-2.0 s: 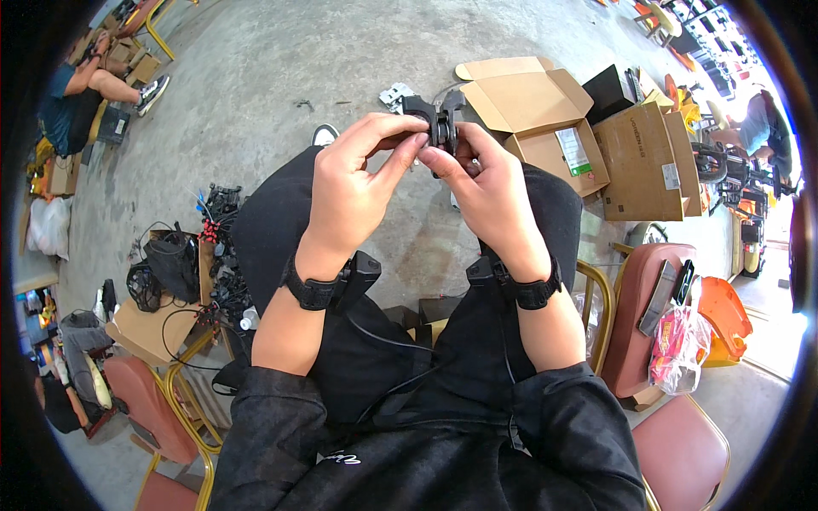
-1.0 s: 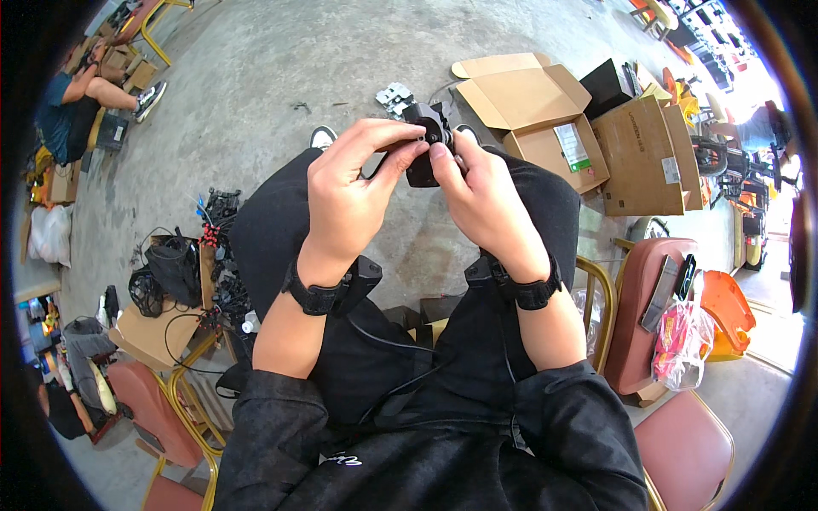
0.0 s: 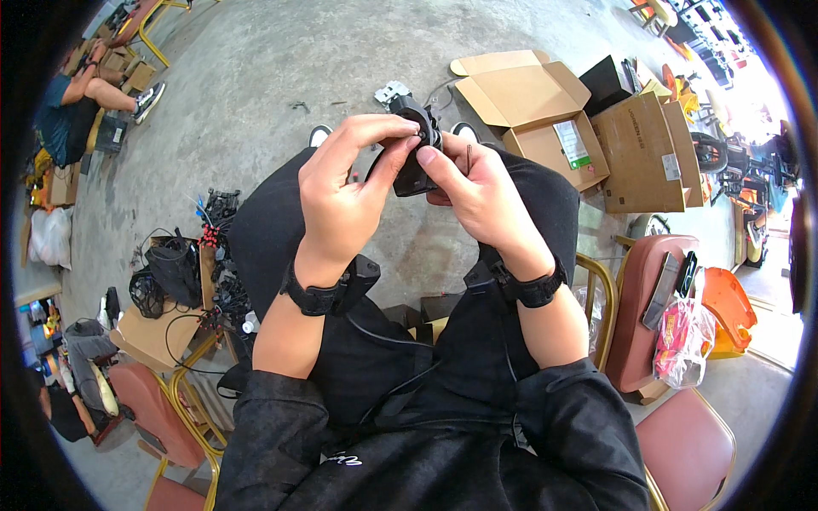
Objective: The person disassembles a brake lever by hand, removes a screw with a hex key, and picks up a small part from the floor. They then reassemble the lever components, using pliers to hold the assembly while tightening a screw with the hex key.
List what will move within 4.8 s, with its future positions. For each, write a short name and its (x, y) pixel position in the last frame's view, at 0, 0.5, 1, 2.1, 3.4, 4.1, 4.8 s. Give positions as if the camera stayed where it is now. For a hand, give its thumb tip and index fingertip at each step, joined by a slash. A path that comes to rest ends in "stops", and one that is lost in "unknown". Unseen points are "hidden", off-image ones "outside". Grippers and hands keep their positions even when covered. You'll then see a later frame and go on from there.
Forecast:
black brake lever assembly: (417, 138) (422, 138) (432, 127) stops
right hand: (418, 154)/(413, 164) (416, 158)/(418, 165) (421, 157)/(433, 123) (415, 158)/(433, 120) (416, 158)/(437, 116) (425, 147)/(423, 134) (424, 148)/(426, 134)

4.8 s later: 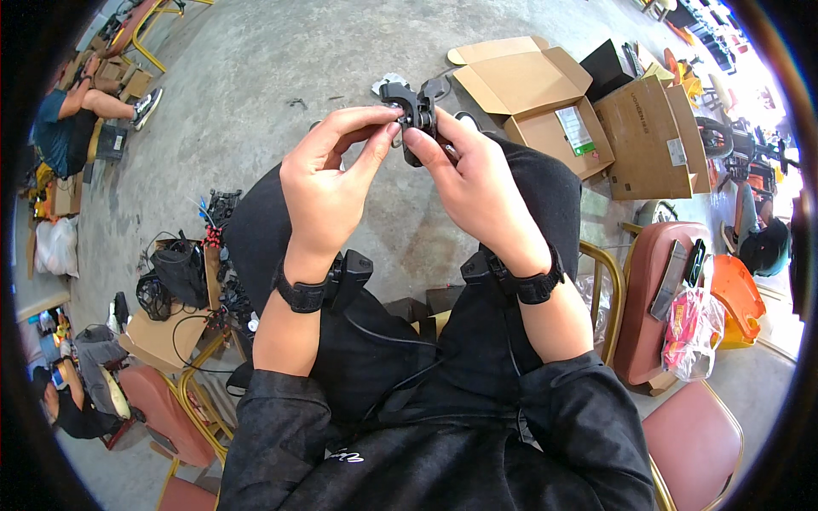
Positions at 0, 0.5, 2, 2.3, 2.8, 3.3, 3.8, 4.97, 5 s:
right hand: (413, 139)/(415, 125) (408, 141)/(420, 118) (415, 141)/(418, 130) (417, 138)/(415, 130) (413, 141)/(425, 123) (409, 144)/(429, 109) (411, 143)/(422, 119) stops

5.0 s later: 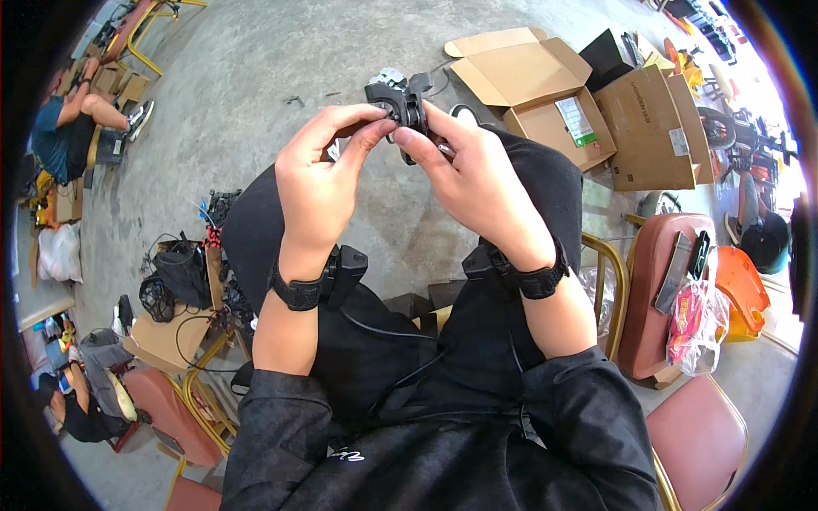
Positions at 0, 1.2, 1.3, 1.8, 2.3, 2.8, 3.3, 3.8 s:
right hand: (402, 142)/(417, 109) (405, 136)/(417, 116) (403, 136)/(416, 119) (405, 136)/(419, 114) (407, 135)/(419, 121) (403, 137)/(418, 114) (404, 136)/(417, 128) (401, 137)/(412, 114)

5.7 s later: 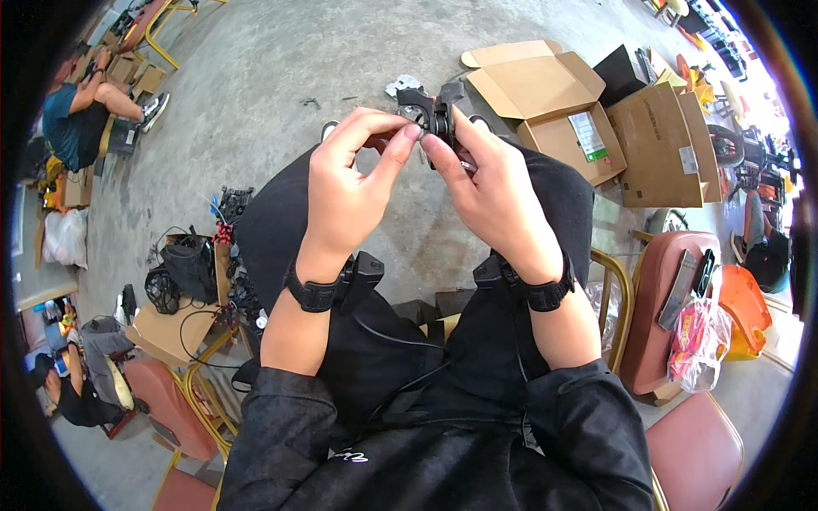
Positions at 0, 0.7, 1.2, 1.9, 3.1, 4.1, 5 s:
black brake lever assembly: (433, 114) (434, 117) (469, 97) (250, 175) (432, 84) outside (375, 8)
left hand: (411, 137)/(409, 125) (411, 137)/(409, 119) (384, 111)/(389, 102) (436, 222)/(434, 205) (417, 189)/(402, 182) outside (342, 21)/(337, 8)
right hand: (426, 151)/(445, 114) (427, 150)/(445, 118) (464, 110)/(468, 125) (257, 234)/(273, 169) (438, 132)/(441, 97) outside (353, 39)/(377, 4)

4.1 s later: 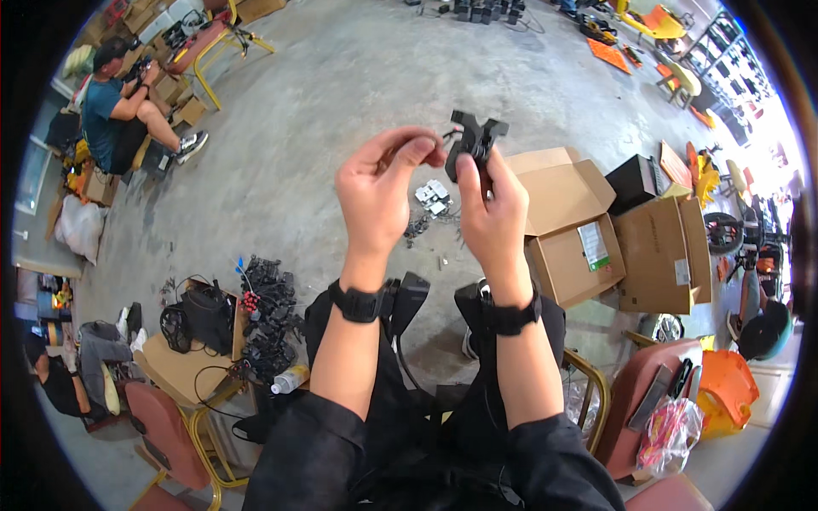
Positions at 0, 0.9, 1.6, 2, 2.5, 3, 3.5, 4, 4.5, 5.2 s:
black brake lever assembly: (473, 144) (436, 176) (434, 170) (438, 168) stops
left hand: (421, 142)/(426, 131) (407, 185)/(404, 171) (410, 179)/(412, 164) (414, 180)/(407, 151) (415, 177)/(414, 154) (414, 171)/(413, 169) (420, 177)/(422, 167) (416, 174)/(419, 164) (414, 173)/(419, 165) (424, 176)/(424, 168)
right hand: (462, 161)/(469, 136) (414, 203)/(436, 167) (418, 195)/(439, 162) (425, 192)/(441, 170) stops

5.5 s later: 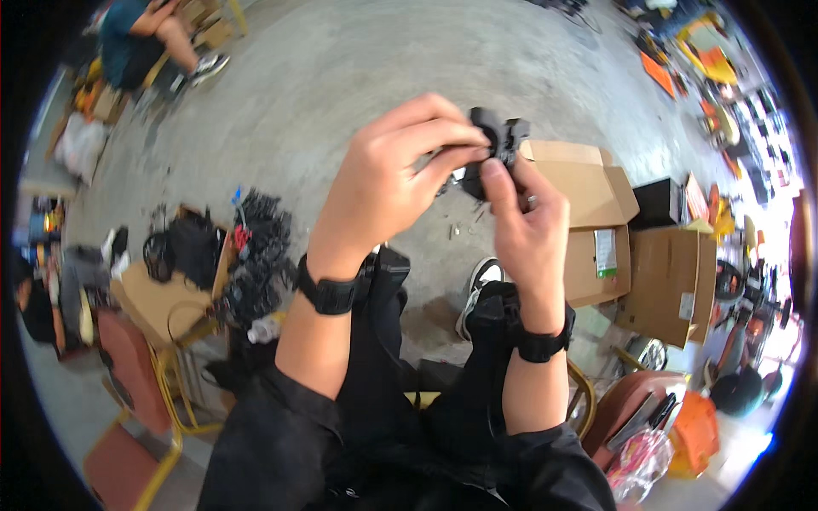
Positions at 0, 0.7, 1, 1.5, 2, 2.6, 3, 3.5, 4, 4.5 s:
black brake lever assembly: (495, 151) (523, 153) (498, 145) (446, 165) (416, 293) (438, 434) (438, 439) (435, 433) stops
pliers with green and yellow handles: hidden (338, 386) (335, 392) (340, 371) (240, 360) (362, 450) (385, 474) (393, 465) (397, 435) (393, 439)
left hand: (463, 150)/(470, 136) (310, 339)/(315, 342) (355, 374)/(347, 383) (347, 373)/(352, 370) (299, 357)/(300, 317) (399, 371)/(372, 348) (426, 403)/(387, 357) (421, 382)/(399, 352) (431, 357)/(398, 350) (424, 359)/(398, 353)
right hand: (485, 168)/(486, 162) (531, 156)/(521, 168) (529, 153)/(526, 159) (447, 175)/(449, 181) (408, 320)/(417, 289) (404, 454)/(440, 426) (407, 461)/(439, 432) (405, 460)/(437, 429) stops

